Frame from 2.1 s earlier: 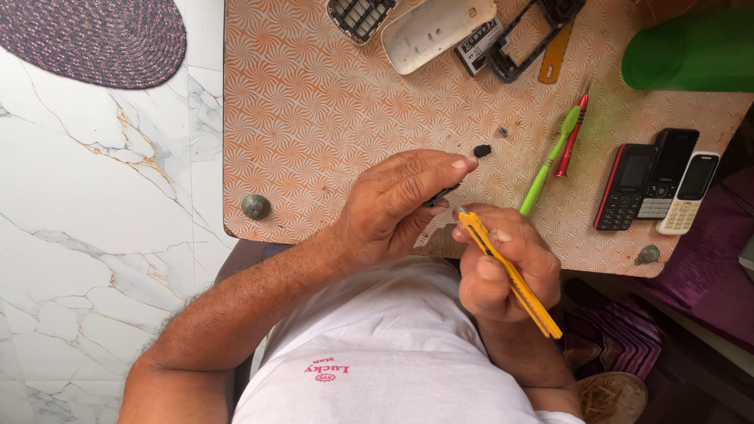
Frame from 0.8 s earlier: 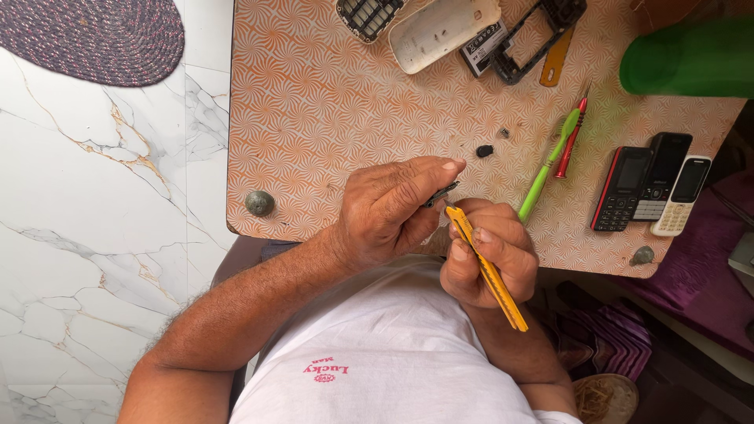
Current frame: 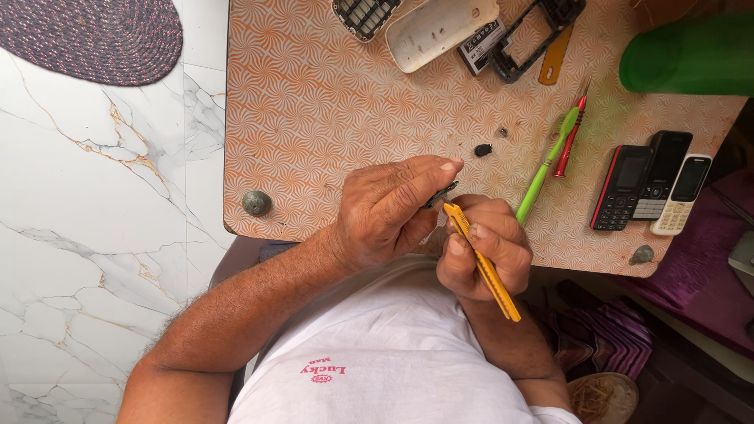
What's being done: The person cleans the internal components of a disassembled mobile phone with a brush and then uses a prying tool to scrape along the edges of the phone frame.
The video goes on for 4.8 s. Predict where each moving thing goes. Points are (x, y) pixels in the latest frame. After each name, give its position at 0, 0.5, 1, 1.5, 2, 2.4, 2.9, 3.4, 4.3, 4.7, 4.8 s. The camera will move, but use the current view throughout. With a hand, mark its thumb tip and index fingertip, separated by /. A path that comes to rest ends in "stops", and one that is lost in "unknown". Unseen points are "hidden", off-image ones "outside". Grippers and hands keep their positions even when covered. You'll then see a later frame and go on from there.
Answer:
yellow utility knife: (481, 260) (490, 263) (475, 266) (491, 266) (479, 262) (495, 264) (496, 261) (494, 266) stops
phone circuit board: (434, 193) (432, 193) (432, 194) (434, 195) (440, 196) (447, 196) (449, 199) stops
left hand: (439, 197)/(451, 165) (434, 195)/(446, 167) (441, 202)/(448, 169) (439, 197)/(450, 169) (441, 195)/(454, 169) (446, 198)/(459, 166) (445, 199)/(462, 170) (449, 202)/(464, 173) (453, 205)/(466, 174) (445, 199)/(466, 174) (446, 199)/(467, 173)
right hand: (459, 237)/(478, 232) (470, 239)/(491, 233) (454, 240)/(476, 237) (468, 238)/(491, 237) (460, 239)/(480, 237) (475, 249)/(494, 241) (476, 242)/(495, 237) (476, 247)/(491, 242) stops

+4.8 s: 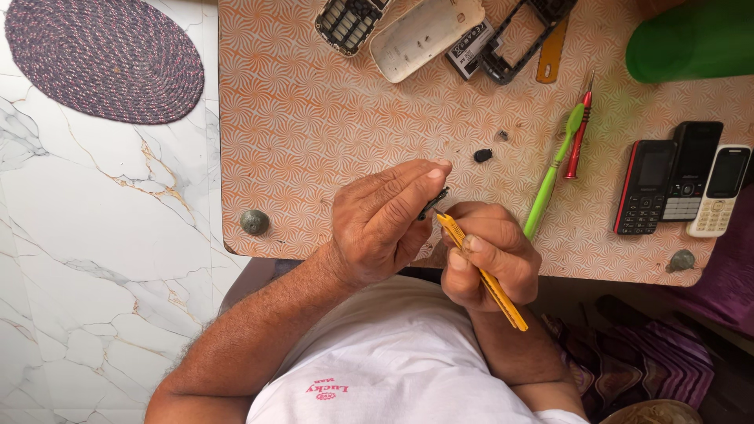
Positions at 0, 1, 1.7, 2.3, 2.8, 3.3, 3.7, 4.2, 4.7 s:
yellow utility knife: (481, 270) (461, 283) (505, 268) (486, 265) (481, 272) (484, 271) (480, 271) (494, 265) (489, 268)
left hand: (427, 201)/(438, 170) (429, 207)/(437, 179) (423, 203)/(430, 175) (441, 215)/(434, 175) (430, 206)/(434, 178) (430, 206)/(434, 178) (426, 203)/(434, 175) stops
right hand: (461, 251)/(475, 244) (437, 250)/(448, 263) (482, 249)/(503, 239) (464, 246)/(480, 231) (459, 249)/(478, 244) (460, 249)/(480, 241) (461, 248)/(479, 242) (468, 248)/(487, 239) (469, 246)/(490, 240)

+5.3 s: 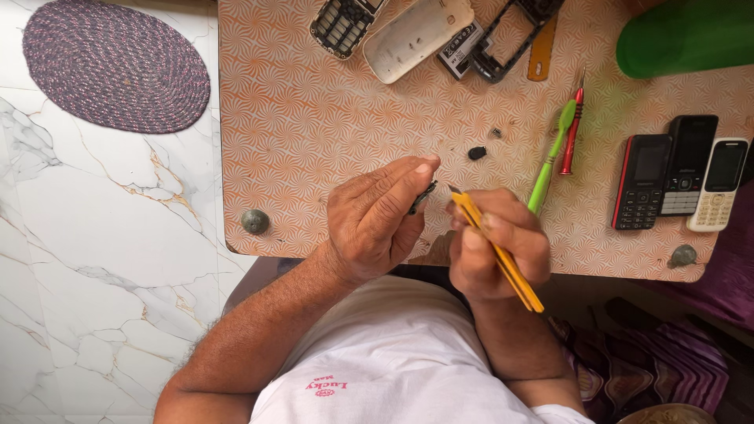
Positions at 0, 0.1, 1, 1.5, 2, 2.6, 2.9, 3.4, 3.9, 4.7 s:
yellow utility knife: (496, 250) (475, 259) (487, 252) (478, 257) (479, 257) (486, 251) (491, 254) (489, 245) (485, 262) (469, 262)
right hand: (465, 234)/(484, 228) (457, 237)/(473, 232) (465, 235)/(481, 227) (454, 238)/(469, 231) (455, 237)/(472, 230) (462, 233)/(479, 225) (468, 235)/(488, 228) (461, 226)/(476, 218) (460, 245)/(479, 236) (446, 243)/(461, 239)

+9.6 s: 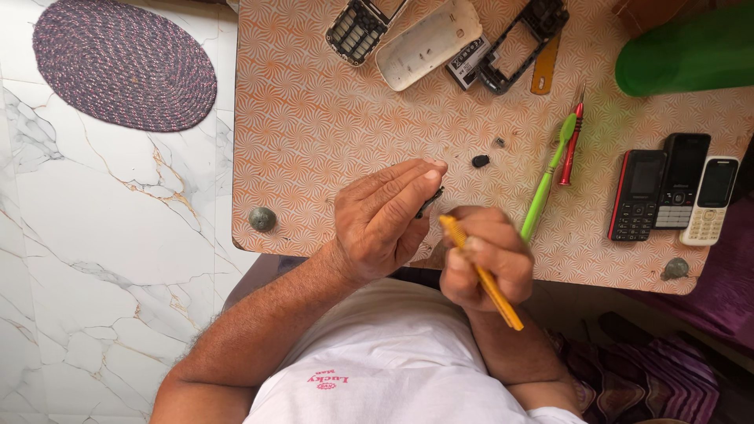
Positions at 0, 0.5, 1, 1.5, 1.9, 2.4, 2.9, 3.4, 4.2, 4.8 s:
yellow utility knife: (481, 271) (490, 267) (486, 268) (483, 265) (488, 261) (487, 263) (491, 259) (496, 250) (489, 255) (503, 260)
phone circuit board: (426, 200) (405, 174) (425, 195) stops
right hand: (453, 248)/(472, 243) (468, 243)/(488, 237) (462, 245)/(480, 238) (455, 244)/(475, 238) (463, 243)/(482, 234) (460, 243)/(477, 236) (464, 243)/(480, 232) (470, 242)/(486, 231) (466, 239)/(482, 227) (478, 242)/(500, 234)

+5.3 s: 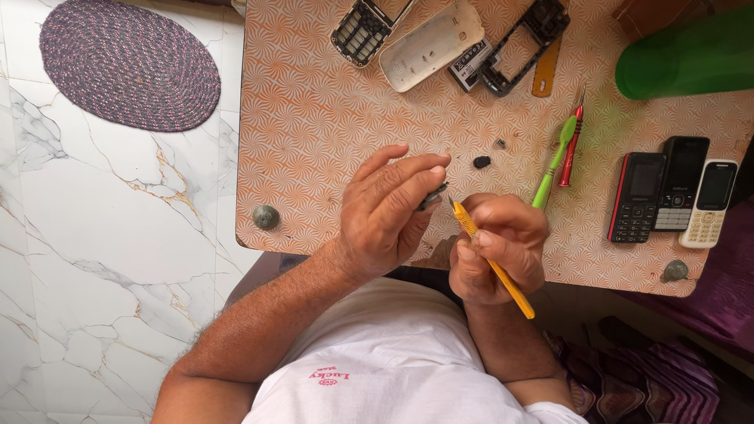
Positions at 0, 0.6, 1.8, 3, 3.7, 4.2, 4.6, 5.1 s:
yellow utility knife: (491, 258) (501, 253) (486, 257) (487, 256) (484, 258) (491, 254) (510, 246) (522, 247)
phone circuit board: (430, 194) (429, 196) (425, 195) (423, 195) (422, 196) (424, 196) (411, 176) (393, 189)
left hand: (442, 199)/(441, 173) (436, 196)/(439, 175) (440, 197)/(435, 175) (437, 190)/(433, 168) (438, 193)/(433, 171) (437, 193)/(433, 171) (422, 181)/(419, 154) (388, 174)/(411, 132)
right hand: (468, 245)/(482, 241) (473, 233)/(496, 227) (457, 237)/(487, 235) (460, 233)/(487, 232) (455, 233)/(483, 235) (458, 234)/(487, 234) (488, 230)/(514, 227) (500, 231)/(522, 219)

